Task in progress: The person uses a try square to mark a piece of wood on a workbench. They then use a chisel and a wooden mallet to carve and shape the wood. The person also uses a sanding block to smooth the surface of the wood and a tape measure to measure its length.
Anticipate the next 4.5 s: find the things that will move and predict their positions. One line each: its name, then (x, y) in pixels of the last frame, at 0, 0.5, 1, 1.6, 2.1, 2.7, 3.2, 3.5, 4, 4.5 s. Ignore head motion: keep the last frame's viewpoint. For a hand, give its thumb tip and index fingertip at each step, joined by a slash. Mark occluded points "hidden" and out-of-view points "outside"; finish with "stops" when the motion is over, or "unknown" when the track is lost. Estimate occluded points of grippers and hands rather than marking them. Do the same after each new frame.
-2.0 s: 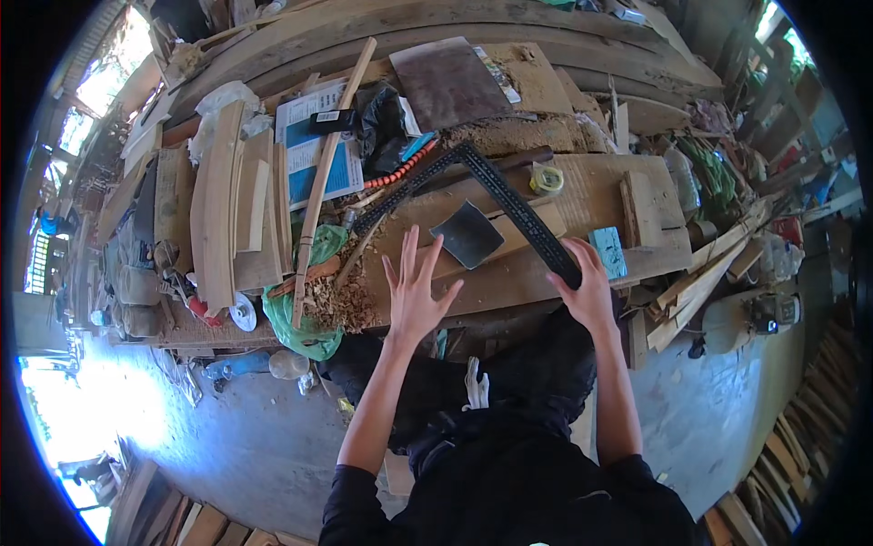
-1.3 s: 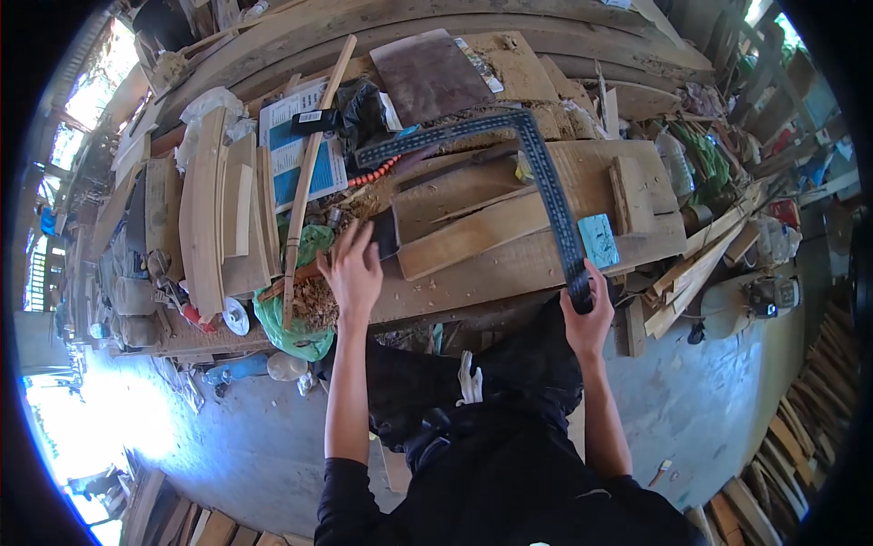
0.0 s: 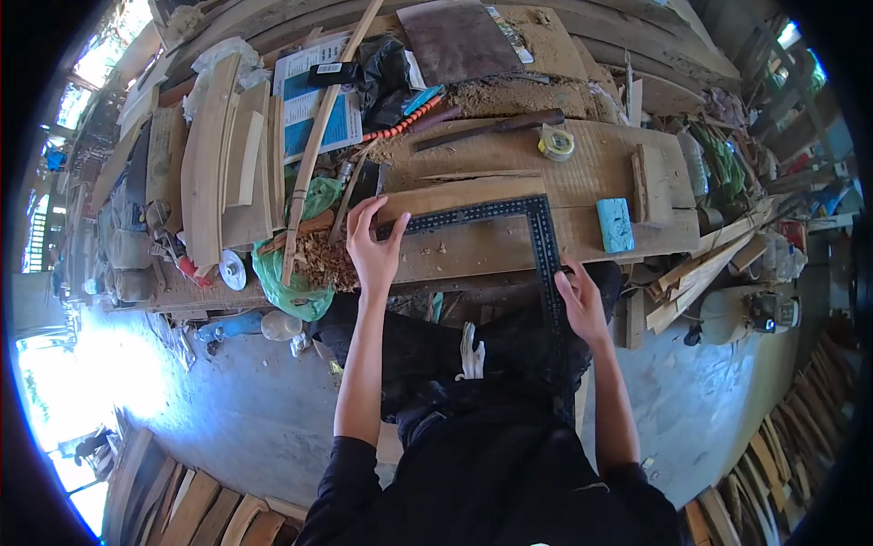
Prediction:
black metal try square: (536, 206) (544, 212) (542, 212) (535, 183) (537, 185) (539, 191) (537, 198) (531, 198) (410, 221) (405, 225)
left hand: (406, 217)/(384, 197) (402, 241)/(387, 213) (406, 240)/(387, 219) (402, 235)/(392, 217) (401, 232)/(392, 215) (394, 219)/(386, 203) (386, 216)/(382, 201) (397, 216)/(387, 193) (403, 254)/(385, 214) (408, 261)/(383, 229)
right hand: (558, 274)/(558, 258) (553, 260)/(552, 262) (550, 263)/(550, 263) (552, 226)/(554, 228) (555, 230)/(550, 229) (554, 237)/(550, 233) (543, 245)/(543, 239) (539, 247)/(534, 247) (503, 254)/(495, 215) (508, 232)/(501, 199)

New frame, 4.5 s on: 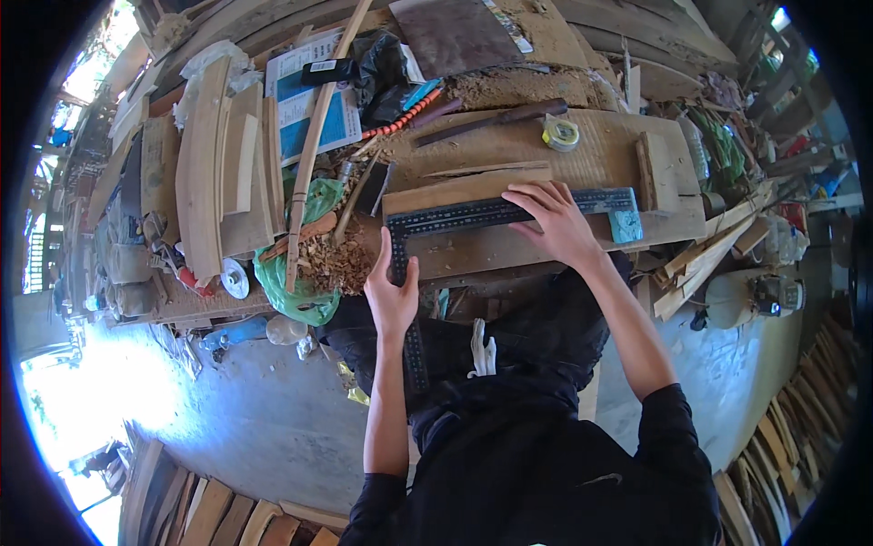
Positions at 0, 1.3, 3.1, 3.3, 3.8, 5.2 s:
black metal try square: (409, 224) (403, 231) (399, 226) (401, 225) (398, 210) (658, 120)
left hand: (414, 260)/(386, 228) (414, 270)/(377, 238) (403, 268)/(371, 220) (401, 262)/(374, 214) (396, 245)/(375, 192) (487, 307)/(491, 294)
right hand: (515, 225)/(507, 192) (552, 175)/(554, 184) (569, 203)/(569, 207) (566, 200)/(567, 205) (562, 182)/(563, 193) (691, 237)/(679, 229)

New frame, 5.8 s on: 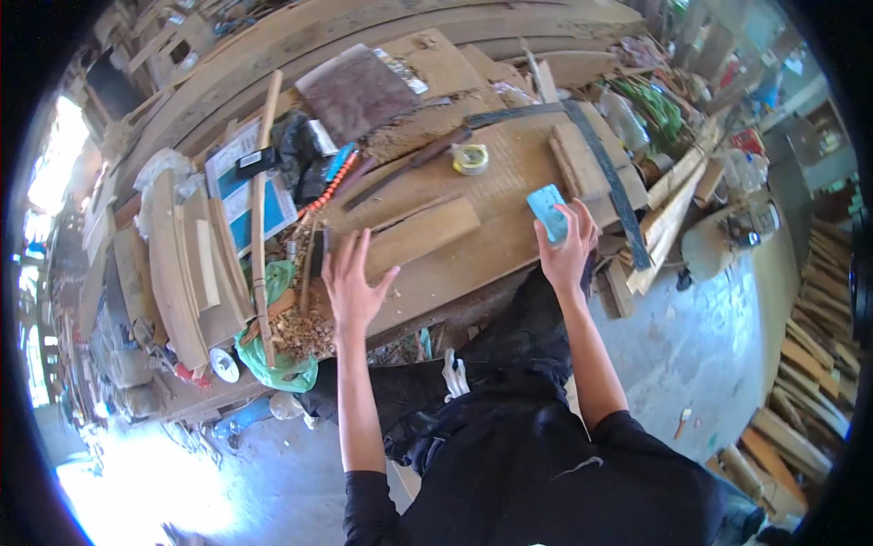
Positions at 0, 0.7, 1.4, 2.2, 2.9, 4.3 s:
short wooden plank: (416, 236) (384, 253) (404, 275) (570, 115) (609, 148) (601, 150)
blue sanding block: (550, 213) (434, 223) (535, 203) stops
long wooden plank: (169, 273) (169, 273) (169, 273) (169, 273) (175, 243) (430, 249)
left hand: (398, 268)/(367, 229) (387, 276)/(346, 231) (395, 318)/(358, 286) (175, 322)/(146, 314) (194, 300)/(164, 296) (386, 306)/(374, 259)
right hand: (545, 223)/(561, 209) (430, 250)/(430, 215) (489, 243)/(502, 197) (565, 155)/(606, 123) (602, 157)/(625, 143) (532, 220)/(547, 188)

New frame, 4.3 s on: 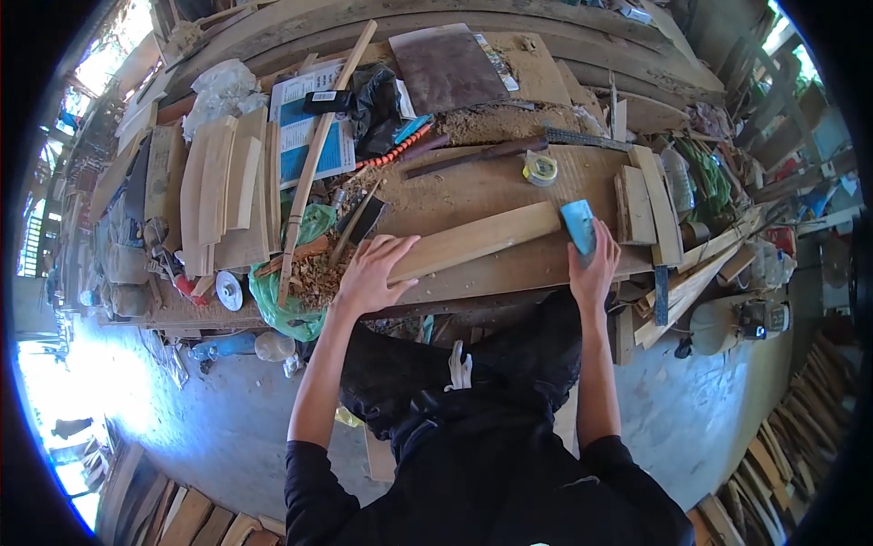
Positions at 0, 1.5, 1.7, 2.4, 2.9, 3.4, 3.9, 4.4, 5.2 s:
blue sanding block: (580, 227) (577, 206) stops
long wooden plank: (471, 242) (479, 243) (475, 243) (474, 241) (459, 238) (438, 243) stops
chisel with dark wooden handle: (480, 156) (480, 156) (480, 156) (486, 142) (548, 232) (496, 254) (557, 238) (565, 236) (537, 234)
wooden block mallet: (633, 206) (633, 206) (633, 206) (633, 206) (633, 206) (633, 206) (633, 206) (633, 206) (657, 256)
left hand: (413, 283)/(416, 234) (432, 266)/(423, 229) (428, 267)/(418, 229) (431, 263)/(419, 228) (428, 262)/(415, 225) (527, 253)/(539, 213) (604, 253)/(598, 223) (611, 250)/(607, 222) (588, 247)/(597, 211)
right hand: (574, 244)/(598, 219) (573, 213)/(589, 189) (533, 168)/(541, 144) (512, 146)/(509, 126) (577, 241)/(577, 220) (596, 239)/(605, 219) (613, 229)/(653, 215) (625, 234)/(658, 211) (642, 277)/(677, 250)

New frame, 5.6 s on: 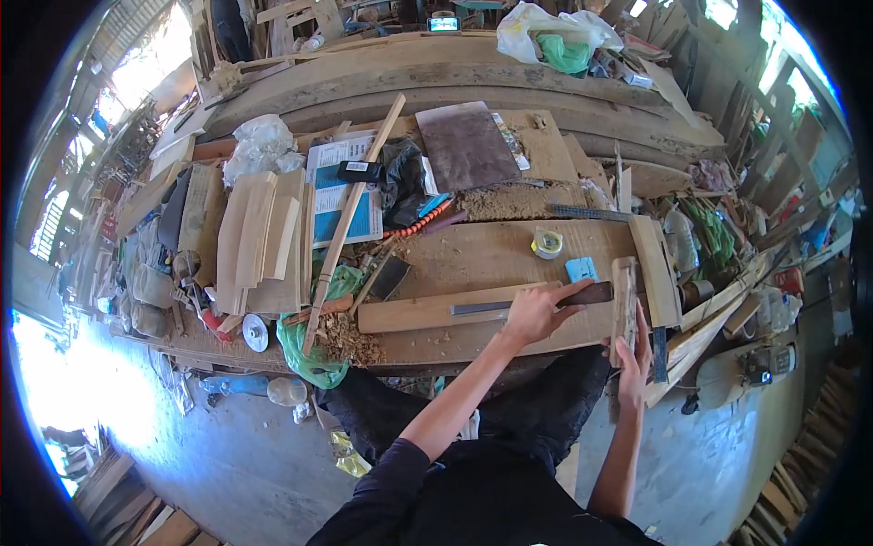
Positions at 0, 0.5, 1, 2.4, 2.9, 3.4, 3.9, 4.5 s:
chisel with dark wooden handle: (536, 300) (539, 302) (489, 304) (477, 312) stops
wooden block mallet: (623, 307) (632, 300) stops
left hand: (583, 312)/(592, 277) (583, 315)/(592, 277) (544, 330)/(545, 282) (524, 325)/(522, 288) stops
right hand: (626, 338)/(649, 304) (626, 328)/(642, 300) (616, 310)/(644, 282) (797, 212)/(791, 182) (804, 213)/(798, 183) (807, 219)/(803, 191) (796, 220)/(792, 194) (785, 217)/(782, 196)

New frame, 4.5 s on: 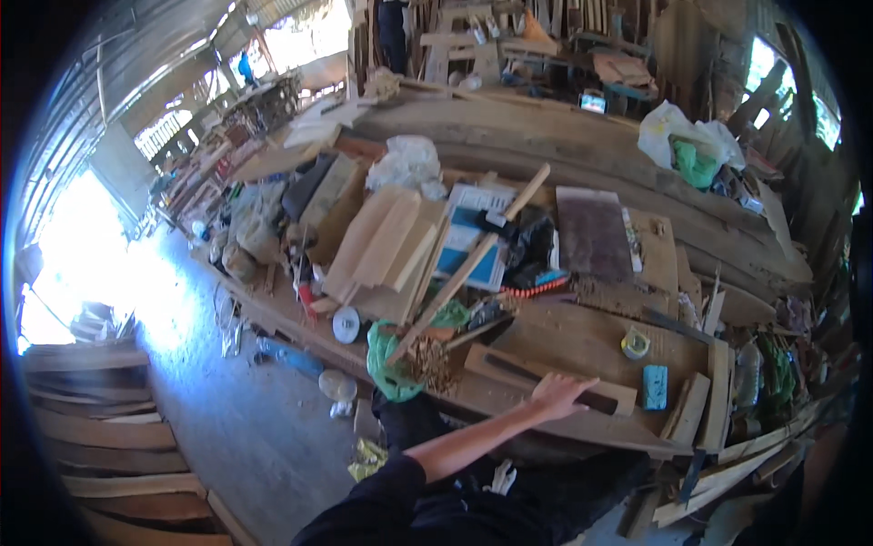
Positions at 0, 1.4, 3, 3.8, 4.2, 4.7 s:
chisel with dark wooden handle: (554, 386) (550, 385) (610, 399) (614, 401) stops
wooden block mallet: (686, 408) (686, 408) (692, 409) (682, 438) (682, 423) (685, 427)
left hand: (584, 411)/(596, 376) (582, 408)/(594, 376) (630, 423)/(646, 391) (652, 433)/(673, 406) (653, 424)/(675, 398) (658, 423)/(676, 396)
right hand: (836, 359)/(839, 338) (830, 369)/(836, 347) (662, 427)/(691, 418) (689, 463)/(679, 441) (690, 449)/(674, 431) (681, 450)/(709, 426)

